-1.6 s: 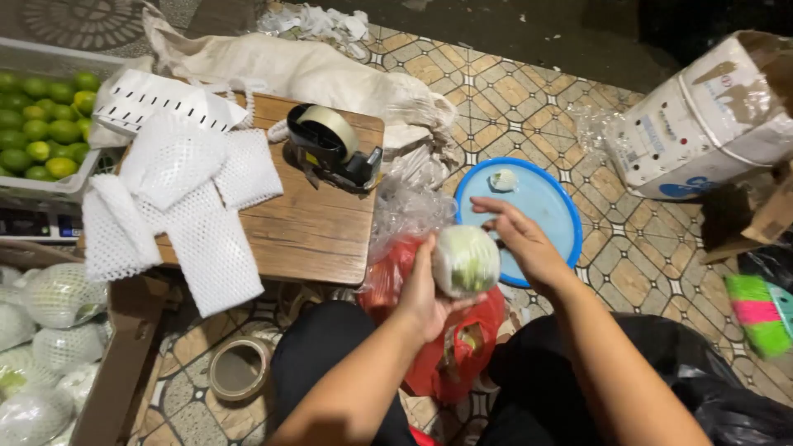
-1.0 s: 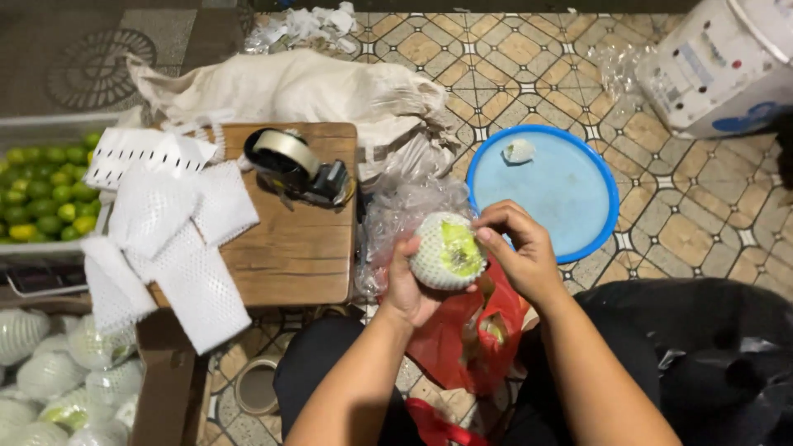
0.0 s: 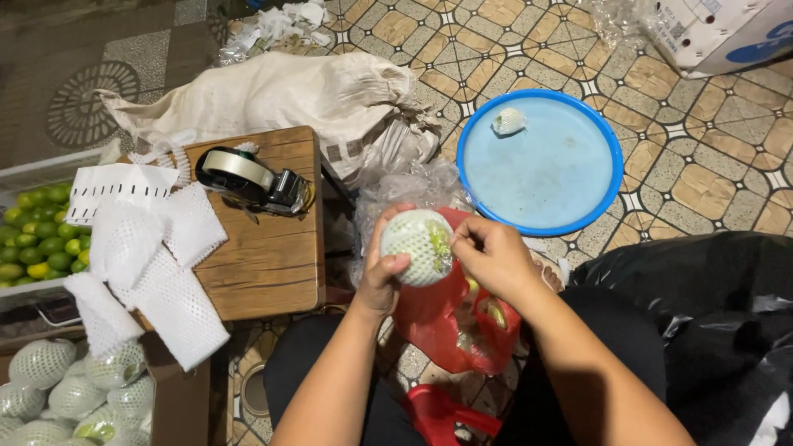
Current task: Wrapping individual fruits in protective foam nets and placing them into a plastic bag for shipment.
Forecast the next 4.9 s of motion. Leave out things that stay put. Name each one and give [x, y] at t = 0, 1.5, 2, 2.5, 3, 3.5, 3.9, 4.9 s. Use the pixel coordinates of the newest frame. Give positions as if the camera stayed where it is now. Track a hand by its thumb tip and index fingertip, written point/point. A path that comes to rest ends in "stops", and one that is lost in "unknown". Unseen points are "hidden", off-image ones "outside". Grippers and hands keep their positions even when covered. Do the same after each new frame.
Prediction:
large green fruit in white foam net and clear film: [416, 247] [419, 251] [417, 256] [406, 257] [415, 263] [411, 258] [408, 257] outside
left hand: [403, 256]/[407, 204] [402, 262]/[407, 209] [416, 284]/[405, 215] [392, 286]/[390, 217] [409, 292]/[407, 224] [396, 266]/[407, 216] [419, 271]/[400, 222] outside
right hand: [458, 243]/[456, 247] [461, 236]/[459, 222] [453, 251]/[455, 221] [497, 229]/[511, 213] [465, 233]/[468, 238] [494, 230]/[494, 223] [446, 258]/[454, 254] outside

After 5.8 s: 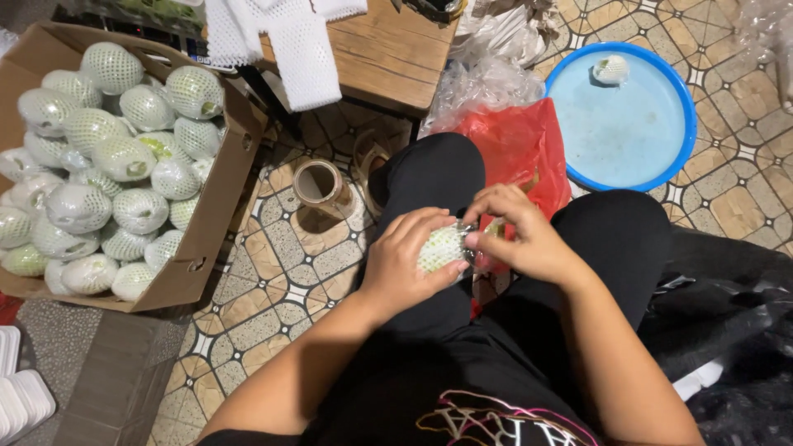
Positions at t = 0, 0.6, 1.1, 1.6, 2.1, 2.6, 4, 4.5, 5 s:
large green fruit in white foam net and clear film: [442, 250] [443, 247] [439, 247] [441, 249] [429, 247] [432, 254] [419, 255] [430, 278] [425, 292]
left hand: [466, 265]/[453, 219] [465, 261]/[467, 228] [462, 260]/[462, 226] [460, 258]/[460, 226] [437, 236]/[439, 214] [437, 239]/[441, 220] [443, 286]/[410, 235] [452, 306]/[438, 249] [455, 319]/[438, 270]
right hand: [464, 241]/[469, 223] [499, 218]/[506, 217] [466, 248]/[475, 225] [468, 224]/[466, 224] [475, 239]/[472, 185] [458, 232]/[451, 249] [436, 257]/[429, 227] [442, 281]/[440, 255] [442, 295]/[441, 274]

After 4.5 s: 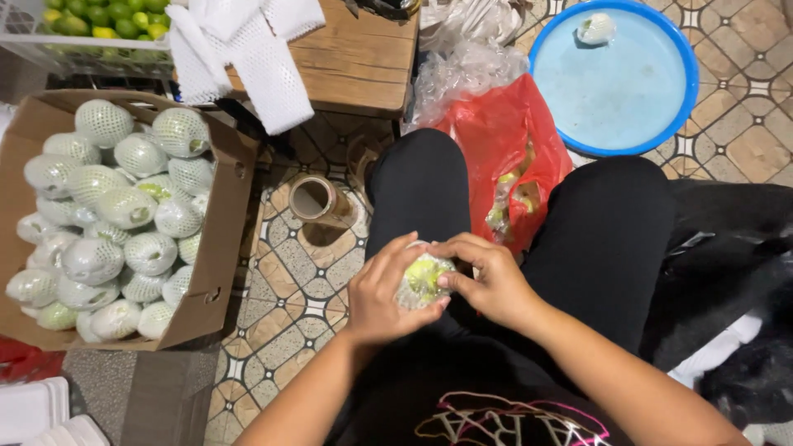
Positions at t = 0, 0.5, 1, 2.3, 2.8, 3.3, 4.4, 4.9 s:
large green fruit in white foam net and clear film: [421, 278] [417, 293] [423, 290] [414, 293] [420, 283] [426, 274] [502, 312] [527, 290]
left hand: [447, 303]/[424, 249] [449, 316]/[426, 269] [446, 303]/[428, 269] [431, 298]/[424, 253] [418, 262]/[422, 255] [398, 232]/[420, 232] [469, 329]/[459, 324] unknown
right hand: [435, 278]/[429, 253] [436, 293]/[431, 273] [447, 285]/[446, 261] [416, 263]/[415, 282] [388, 301]/[403, 298] [427, 329]/[413, 276] [505, 289]/[476, 282] unknown

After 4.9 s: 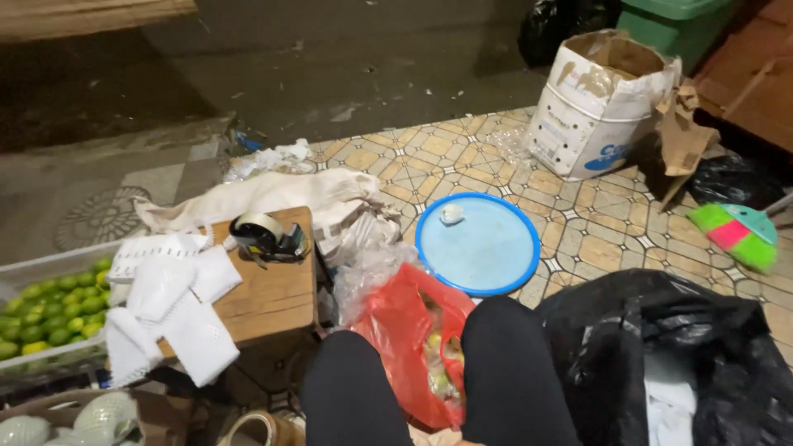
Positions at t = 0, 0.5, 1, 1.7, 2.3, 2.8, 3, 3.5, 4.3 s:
large green fruit in white foam net and clear film: [448, 423] [460, 393] [382, 276] [367, 278] [364, 276] [359, 261] [355, 255] stops

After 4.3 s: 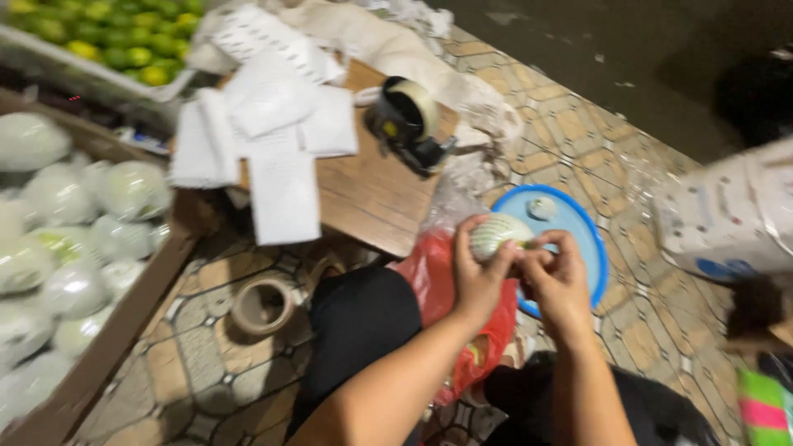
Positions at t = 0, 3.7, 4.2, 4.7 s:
small green fruit in white foam net and clear film: [541, 208] [542, 263] [545, 284] [564, 256]
right hand: [521, 256]/[537, 243] [535, 277]/[550, 271] [535, 288]/[546, 288] [598, 257]/[581, 225]

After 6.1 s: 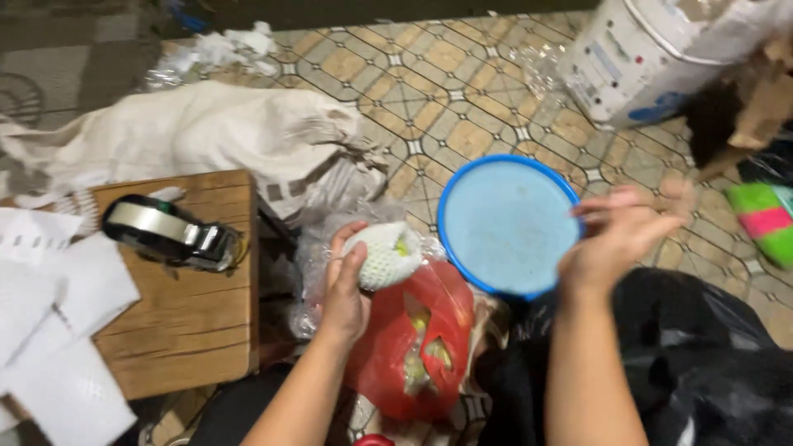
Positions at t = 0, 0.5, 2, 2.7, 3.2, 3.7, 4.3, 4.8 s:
small green fruit in white foam net and clear film: [383, 255] [413, 253] [407, 311] outside outside outside outside outside
left hand: [361, 247]/[362, 227] [430, 285]/[390, 223] [421, 333]/[392, 278] outside outside outside outside outside
right hand: [623, 198]/[647, 192] [465, 261]/[465, 244] [436, 338]/[453, 336] outside outside unknown

